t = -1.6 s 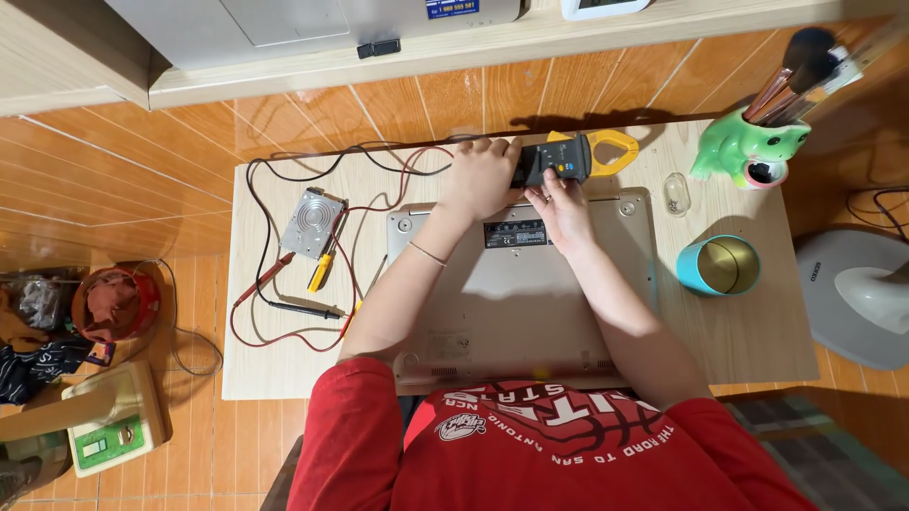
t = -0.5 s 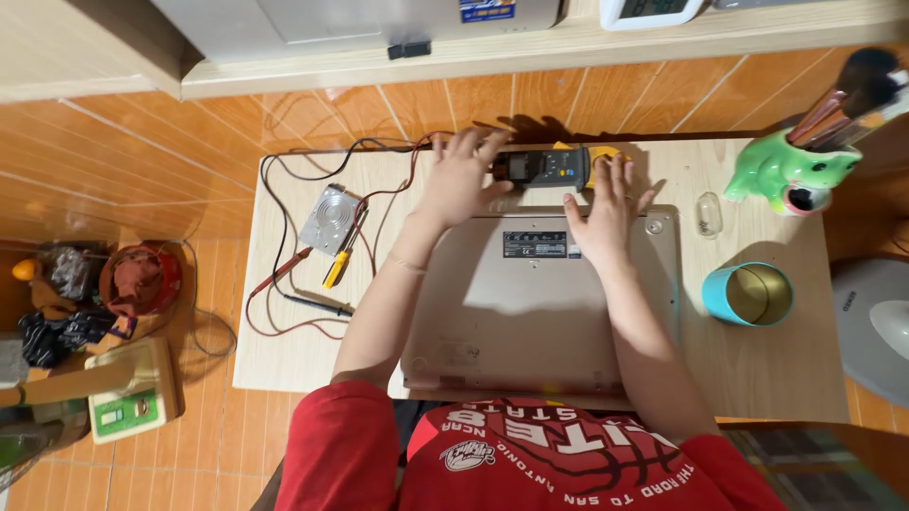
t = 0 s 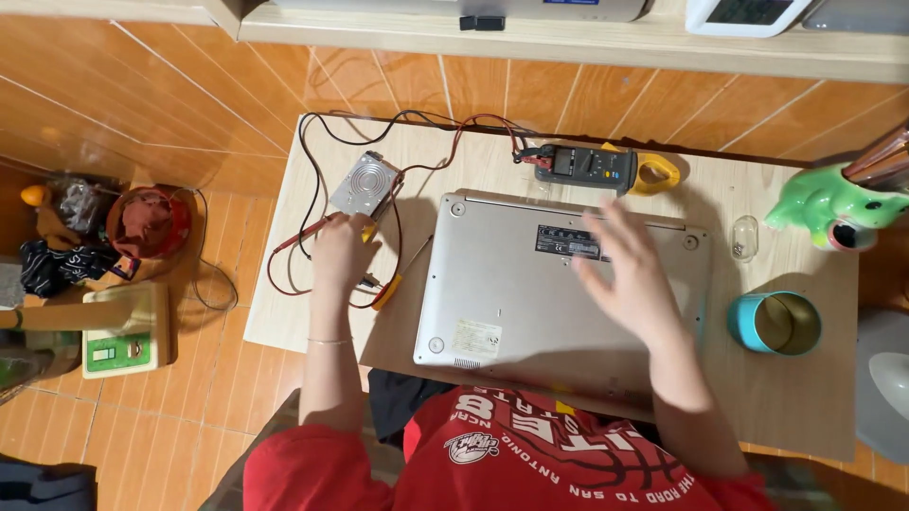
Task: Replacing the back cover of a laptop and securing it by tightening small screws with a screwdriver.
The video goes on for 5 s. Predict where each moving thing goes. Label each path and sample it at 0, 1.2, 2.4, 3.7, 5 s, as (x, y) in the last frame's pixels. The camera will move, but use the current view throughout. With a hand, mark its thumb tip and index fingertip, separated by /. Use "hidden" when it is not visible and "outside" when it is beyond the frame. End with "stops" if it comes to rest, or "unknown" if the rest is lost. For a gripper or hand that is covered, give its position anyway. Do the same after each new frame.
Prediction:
red and yellow screwdriver: (396, 281) (381, 251) (591, 315) (450, 233) (539, 216)
small clear plastic screw container: (744, 237) (744, 237) (744, 237) (764, 242) (611, 239)
left hand: (375, 238)/(368, 221) (394, 257)/(384, 236) (598, 325)/(593, 316) (468, 240)/(460, 227) (539, 235)/(545, 205)
right hand: (579, 261)/(593, 218) (586, 402)/(596, 349) (770, 322)/(671, 257) (751, 257)/(767, 255) (607, 256)/(619, 227)

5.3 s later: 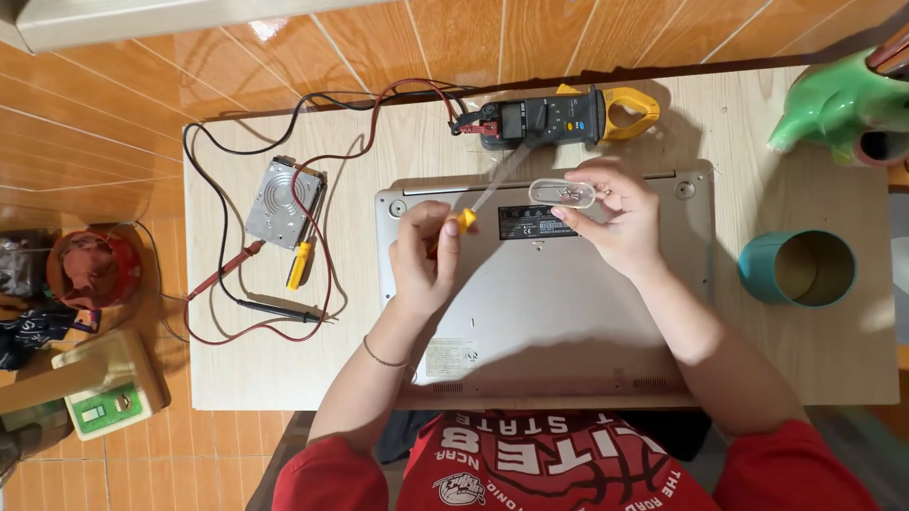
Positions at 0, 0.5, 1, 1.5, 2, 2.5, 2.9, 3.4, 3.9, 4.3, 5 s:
red and yellow screwdriver: (470, 214) (467, 227) (493, 262) (487, 257) (486, 252) (482, 252) (458, 239) (395, 253) (372, 253) (350, 256) (356, 256)
small clear plastic screw container: (561, 193) (562, 194) (558, 197) (557, 197) (556, 198) (555, 199) (562, 171) (539, 163) (548, 161) (552, 160) (556, 163)
left hand: (456, 225)/(447, 209) (467, 250)/(453, 230) (499, 274)/(484, 258) (496, 267)/(480, 256) (492, 259)/(477, 251) (489, 258)/(472, 250) (460, 249)/(452, 245) (394, 260)/(390, 251) (367, 258)/(366, 251) (344, 258)/(344, 253) (358, 257)/(348, 256)
right hand: (560, 211)/(569, 179) (561, 212)/(573, 179) (558, 213)/(570, 182) (556, 213)/(569, 183) (554, 214)/(567, 185) (554, 216)/(566, 186) (558, 187)/(567, 154) (543, 179)/(544, 151) (549, 180)/(552, 156) (554, 178)/(551, 161) (418, 213)/(402, 200)

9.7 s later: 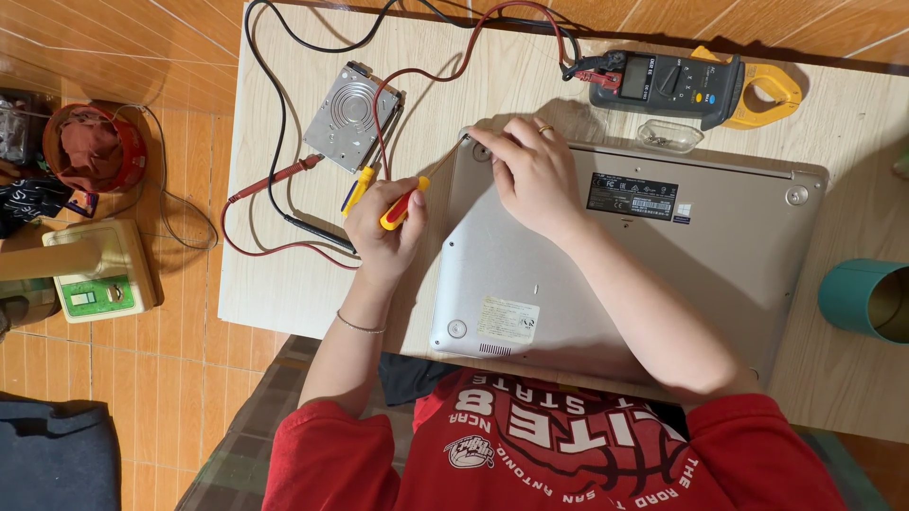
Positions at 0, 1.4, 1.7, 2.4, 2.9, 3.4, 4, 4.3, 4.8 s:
red and yellow screwdriver: (419, 187) (431, 194) (401, 178) (353, 141) (392, 141) (408, 140) (454, 109) (460, 110) (464, 115)
left hand: (421, 189)/(411, 185) (434, 199)/(424, 193) (400, 177)/(400, 177) (334, 148)/(337, 137) (405, 132)/(390, 136) (417, 127)/(398, 134) (471, 80)/(454, 83) (481, 86)/(454, 78) (459, 88)/(457, 84)

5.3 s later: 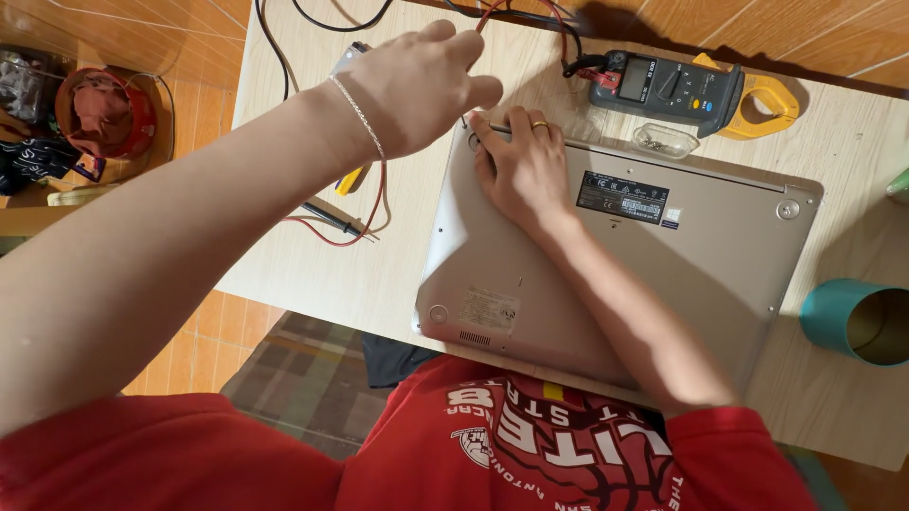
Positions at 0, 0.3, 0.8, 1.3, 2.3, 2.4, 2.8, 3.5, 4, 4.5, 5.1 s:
left hand: (456, 91)/(465, 80) (448, 81)/(434, 83) (454, 91)/(475, 86) (467, 97)/(457, 94) (454, 117)/(442, 112) (462, 112)/(442, 111) (448, 84)/(426, 120) (460, 127)/(448, 128) (427, 83)/(406, 95) (435, 115)/(439, 118) (446, 109)/(432, 111)
right hand: (483, 150)/(473, 116) (484, 149)/(470, 121) (482, 151)/(468, 125) (489, 149)/(477, 120) (480, 146)/(479, 129) (477, 144)/(476, 125) (478, 147)/(467, 117) (465, 146)/(469, 136) (467, 144)/(465, 118) (471, 152)/(472, 129) (472, 152)/(459, 121)

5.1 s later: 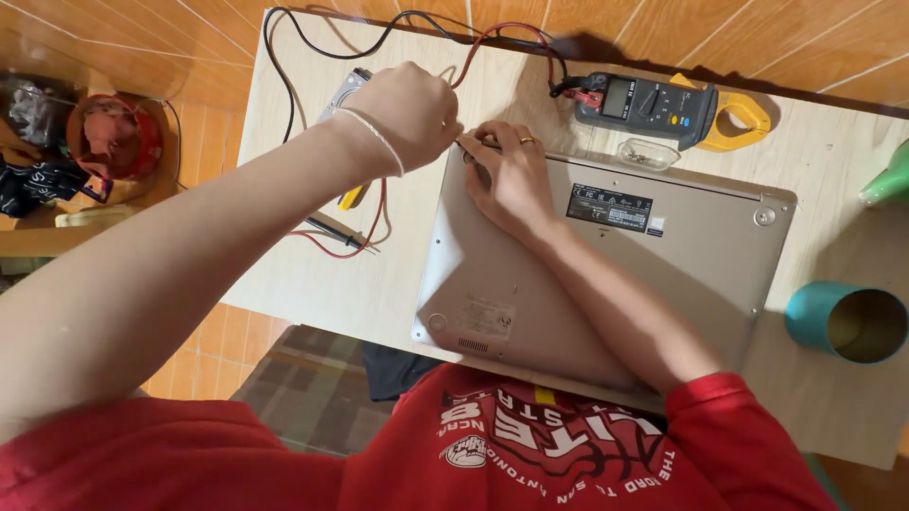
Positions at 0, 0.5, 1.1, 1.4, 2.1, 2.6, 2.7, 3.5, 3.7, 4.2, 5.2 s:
red and yellow screwdriver: (453, 138) (443, 134) (386, 95) (345, 67) (465, 138) (489, 153) (502, 172) (499, 174) (522, 195) (529, 233) (535, 235)
small clear plastic screw container: (646, 153) (646, 153) (646, 153) (646, 153) (643, 175) (633, 167) (599, 173) (617, 211) (634, 206) (612, 214) (602, 215)
left hand: (447, 128)/(434, 129) (419, 127)/(412, 129) (399, 123)/(393, 116) (396, 82)/(394, 65) (472, 138)/(472, 122) (499, 159)/(499, 148) (516, 172)/(518, 163) (518, 199)/(498, 185) (516, 211)/(520, 197) (527, 249)/(512, 228) (537, 250)/(519, 230)
right hand: (472, 168)/(460, 139) (470, 169)/(461, 141) (481, 173)/(466, 143) (478, 182)/(465, 158) (664, 197)/(667, 176) (647, 196)/(650, 187) (618, 208)/(622, 198) (613, 227)/(634, 199) (633, 217)/(659, 190) (618, 222)/(639, 196) (607, 225)/(625, 197)

